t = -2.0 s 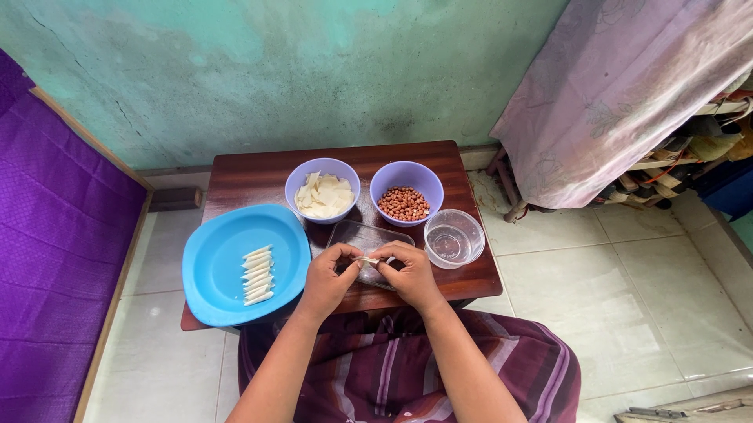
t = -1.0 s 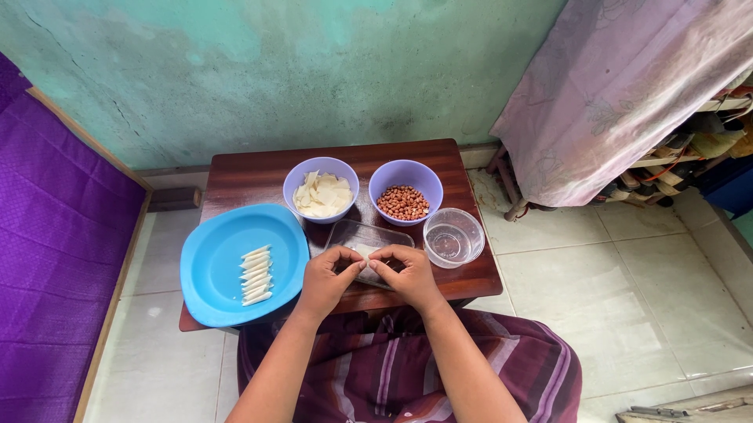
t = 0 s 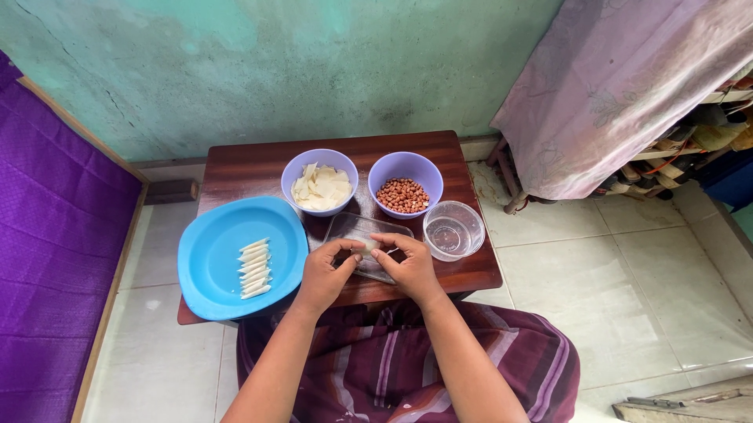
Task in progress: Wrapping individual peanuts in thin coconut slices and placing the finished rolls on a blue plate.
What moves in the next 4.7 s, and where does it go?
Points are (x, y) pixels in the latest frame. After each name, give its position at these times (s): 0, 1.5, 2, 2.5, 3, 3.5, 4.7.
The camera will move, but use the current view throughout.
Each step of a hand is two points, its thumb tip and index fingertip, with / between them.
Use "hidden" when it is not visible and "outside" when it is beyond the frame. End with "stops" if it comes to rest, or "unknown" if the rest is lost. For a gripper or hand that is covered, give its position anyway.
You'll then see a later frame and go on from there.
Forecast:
left hand: (358, 258)/(364, 249) (364, 257)/(366, 252) (363, 254)/(364, 256) (367, 260)/(366, 251) (366, 263)/(363, 248) (369, 264)/(359, 230) (373, 264)/(360, 227)

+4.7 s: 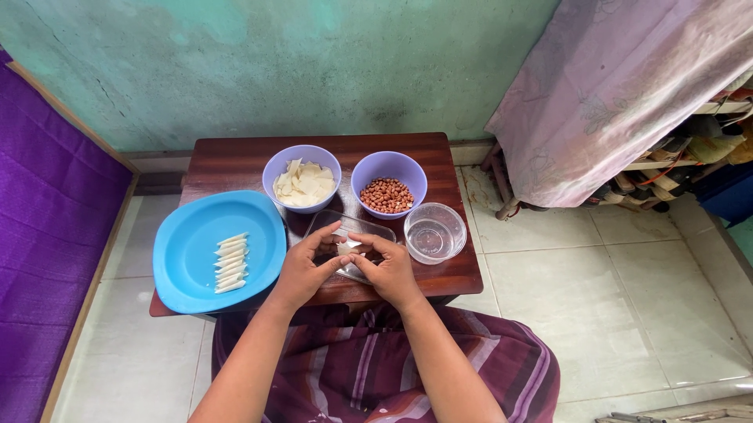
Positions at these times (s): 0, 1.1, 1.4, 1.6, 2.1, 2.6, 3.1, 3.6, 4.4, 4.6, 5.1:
left hand: (350, 262)/(340, 224) (343, 252)/(342, 253) (343, 252)/(343, 254) (345, 254)/(344, 252) (342, 253)/(342, 251) (339, 255)/(339, 250) stops
right hand: (347, 257)/(347, 235) (346, 257)/(348, 236) (346, 255)/(348, 232) (348, 256)/(347, 239) (346, 260)/(345, 239) (345, 259)/(344, 242) (346, 257)/(346, 253) (347, 252)/(344, 247) stops

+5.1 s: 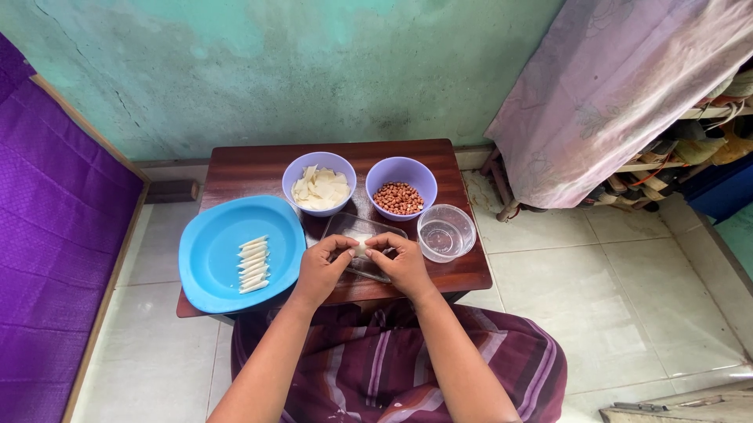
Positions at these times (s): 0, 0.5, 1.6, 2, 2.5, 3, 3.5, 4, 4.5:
right hand: (366, 255)/(366, 247) (366, 255)/(366, 247) (364, 256)/(364, 247) (364, 256)/(365, 245) (365, 256)/(365, 245) (364, 256)/(365, 246) (363, 255)/(365, 228) (366, 252)/(367, 247) (379, 239)/(381, 237)

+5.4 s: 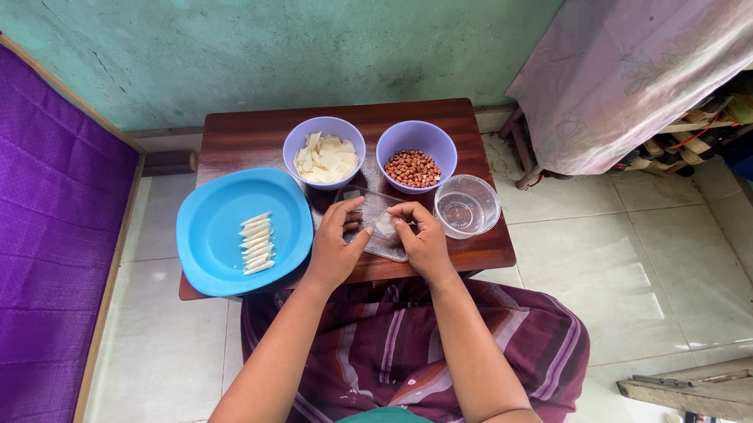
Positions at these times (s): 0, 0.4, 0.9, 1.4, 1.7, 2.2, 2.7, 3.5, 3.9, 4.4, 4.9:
left hand: (371, 231)/(363, 199) (374, 232)/(367, 201) (382, 237)/(376, 217) (381, 234)/(378, 216) (379, 232)/(380, 220) (380, 235)/(378, 229) stops
right hand: (392, 221)/(387, 215) (392, 221)/(386, 214) (385, 223)/(383, 215) (378, 234)/(380, 215) stops

